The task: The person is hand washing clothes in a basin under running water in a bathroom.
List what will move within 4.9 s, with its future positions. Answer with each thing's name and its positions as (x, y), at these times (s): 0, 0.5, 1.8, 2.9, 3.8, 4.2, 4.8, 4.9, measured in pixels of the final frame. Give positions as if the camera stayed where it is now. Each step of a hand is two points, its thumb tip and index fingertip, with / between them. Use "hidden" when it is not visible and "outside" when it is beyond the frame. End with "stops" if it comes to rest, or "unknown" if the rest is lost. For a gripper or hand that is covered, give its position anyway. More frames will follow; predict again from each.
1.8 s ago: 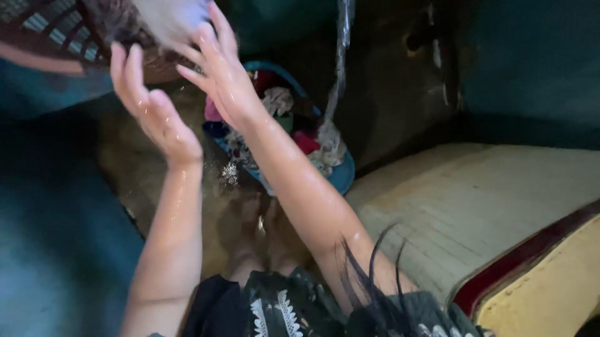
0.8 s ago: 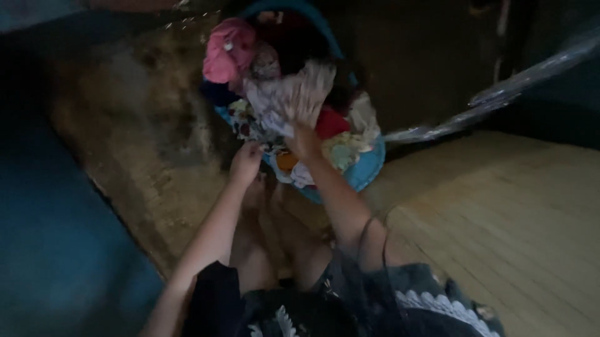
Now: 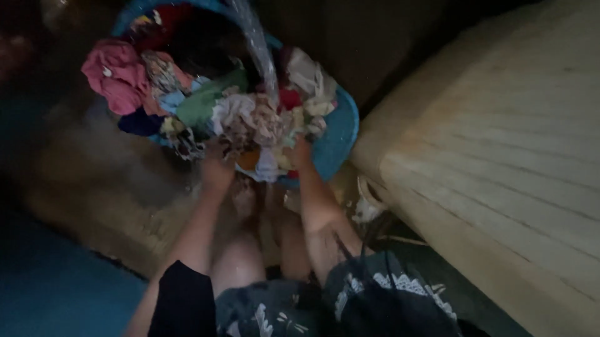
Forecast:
small light blue garment: hidden (271, 126) (250, 79) (254, 66) (242, 50) (251, 71) (222, 31) (233, 17)
left hand: (232, 155)/(224, 143) (242, 114)/(232, 99) (234, 77)/(233, 80) (237, 76)/(235, 25) (217, 77)/(233, 76) (252, 85)/(256, 71) (223, 62)/(235, 45) (240, 64)/(251, 50)
right hand: (282, 150)/(295, 133) (271, 149)/(282, 131) (261, 68)/(257, 58) (277, 99)/(276, 78) (257, 46)/(265, 30) (265, 17)/(265, 41) (205, 62)/(222, 19) (228, 60)/(246, 30)

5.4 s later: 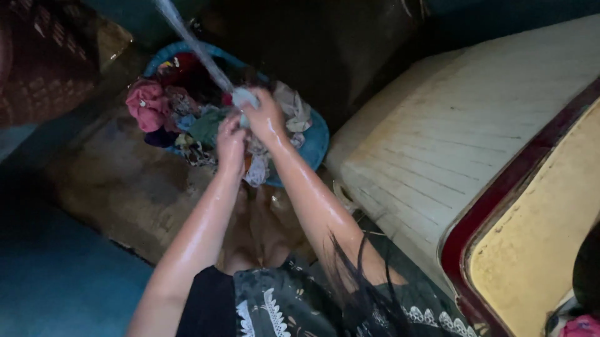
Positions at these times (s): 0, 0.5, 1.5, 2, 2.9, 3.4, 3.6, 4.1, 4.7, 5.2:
small light blue garment: (244, 101) (253, 100) (241, 124) outside stops
small green garment with white trim: hidden hidden hidden hidden hidden (284, 152) (300, 154) (255, 156) (214, 136) (226, 128)
left hand: (246, 128)/(245, 113) (254, 119)/(250, 100) (221, 122)/(211, 105) (111, 140)/(131, 116) (253, 149)/(252, 145) (258, 163)/(257, 146) (282, 153)/(277, 137) (239, 143)/(255, 144) (208, 146)/(220, 143) (217, 132)/(228, 130)
right hand: (243, 96)/(248, 93) (261, 107)/(258, 110) (232, 115)/(228, 119) (74, 121)/(60, 90) (278, 158)/(286, 136) (279, 165)/(285, 152) (296, 167)/(311, 150) (254, 173)/(263, 149) (229, 121)/(227, 112) (226, 139)/(226, 117)

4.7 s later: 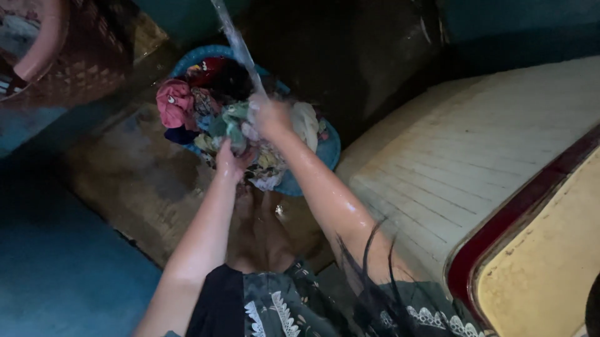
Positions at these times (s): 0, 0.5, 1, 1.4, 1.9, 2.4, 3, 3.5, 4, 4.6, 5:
small green garment with white trim: (238, 126) (252, 118) (251, 126) (251, 117) hidden hidden hidden hidden hidden hidden hidden
small lavender garment: hidden hidden hidden hidden (271, 135) (269, 105) (262, 107) (256, 105) (258, 111) (259, 106) (262, 103)
left hand: (229, 136)/(240, 135) (240, 123)/(251, 122) (234, 133)/(231, 123) (240, 140)/(242, 143) (267, 116)/(279, 117) (262, 110)/(254, 97) (270, 119)/(268, 109) (243, 108)/(259, 107) (262, 107)/(266, 104) (238, 103)/(232, 99) (248, 111)/(255, 104)
right hand: (256, 112)/(255, 103) (253, 127)/(254, 107) (280, 145)/(275, 137) (275, 139)/(272, 136) (268, 151)/(270, 149) (277, 101)/(281, 95) (277, 94)/(275, 110) (263, 91)/(267, 82) (257, 105)/(262, 119) (263, 99)/(276, 90) (255, 111)/(262, 106)

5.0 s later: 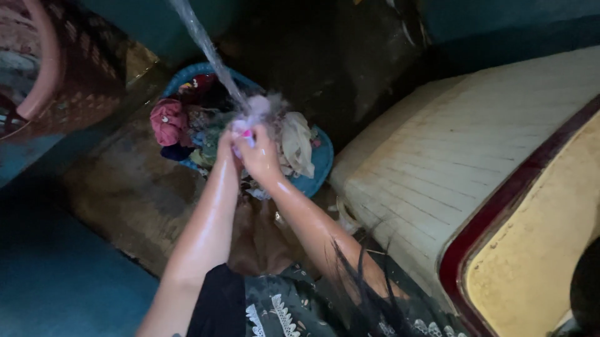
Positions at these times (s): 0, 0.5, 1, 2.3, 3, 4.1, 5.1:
small lavender garment: (249, 122) (263, 128) (248, 128) (259, 122) (269, 148) (263, 143) (275, 147)
left hand: (236, 129)/(243, 122) (251, 119)/(255, 113) (244, 115)/(237, 109) (264, 130)/(264, 114) (265, 134)/(267, 134) (252, 130)/(270, 134) (279, 139)/(275, 130)
right hand: (242, 131)/(249, 125) (285, 120)/(290, 128) (258, 112)/(260, 107) (262, 107)/(269, 114) (272, 137)/(266, 143) (269, 135)/(265, 141) (284, 129)/(274, 129)

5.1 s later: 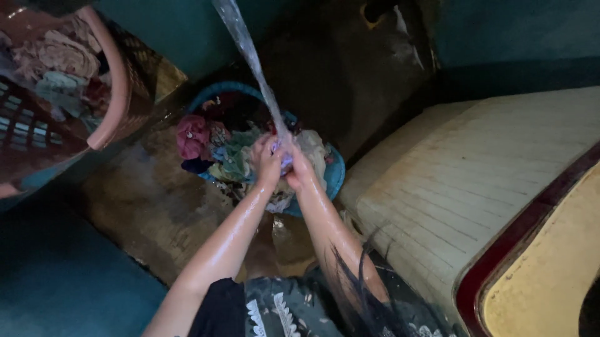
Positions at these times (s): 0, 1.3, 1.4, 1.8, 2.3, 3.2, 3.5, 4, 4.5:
small green garment with white trim: hidden (247, 156) (247, 156) (247, 156) (247, 156) (270, 165) (263, 166) (254, 172) (270, 164)
small lavender garment: (282, 156) (273, 162) (265, 164) outside hidden hidden hidden hidden hidden
left hand: (285, 147)/(280, 138) (266, 155)/(274, 143) (248, 155)/(257, 140) (178, 175)/(194, 166) (207, 183)/(210, 179) (260, 188)/(252, 173) (253, 182)/(247, 176) (258, 176)/(249, 170) (252, 181)/(248, 163)
right hand: (290, 138)/(280, 137) (278, 142)/(272, 145) (278, 146)/(271, 146) (151, 153)/(146, 121) (227, 150)/(229, 137) (266, 174)/(271, 165) (266, 171)/(265, 168) (265, 178)/(272, 166) (286, 164)/(286, 156)

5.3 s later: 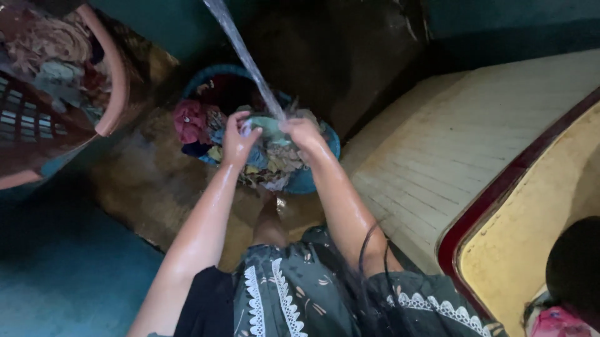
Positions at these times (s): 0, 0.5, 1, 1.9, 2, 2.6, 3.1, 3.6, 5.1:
small green garment with white trim: (266, 128) (280, 113) (273, 114) (263, 115) (263, 116) (266, 123) (257, 128) (266, 110) (246, 100)
left hand: (261, 129)/(253, 117) (270, 114)/(268, 109) (263, 121)/(264, 110) (259, 118)/(253, 108) (258, 127)/(253, 109) (249, 121)/(244, 117) (236, 130)/(230, 123) (256, 114)/(253, 112) (255, 105)/(261, 104)
right hand: (280, 125)/(279, 126) (296, 114)/(292, 109) (285, 108)/(284, 99) (271, 126)/(272, 118) (275, 118)/(277, 110) (276, 110)/(278, 100) (274, 112)/(278, 100) (273, 118)/(284, 91) (266, 104)/(274, 101)

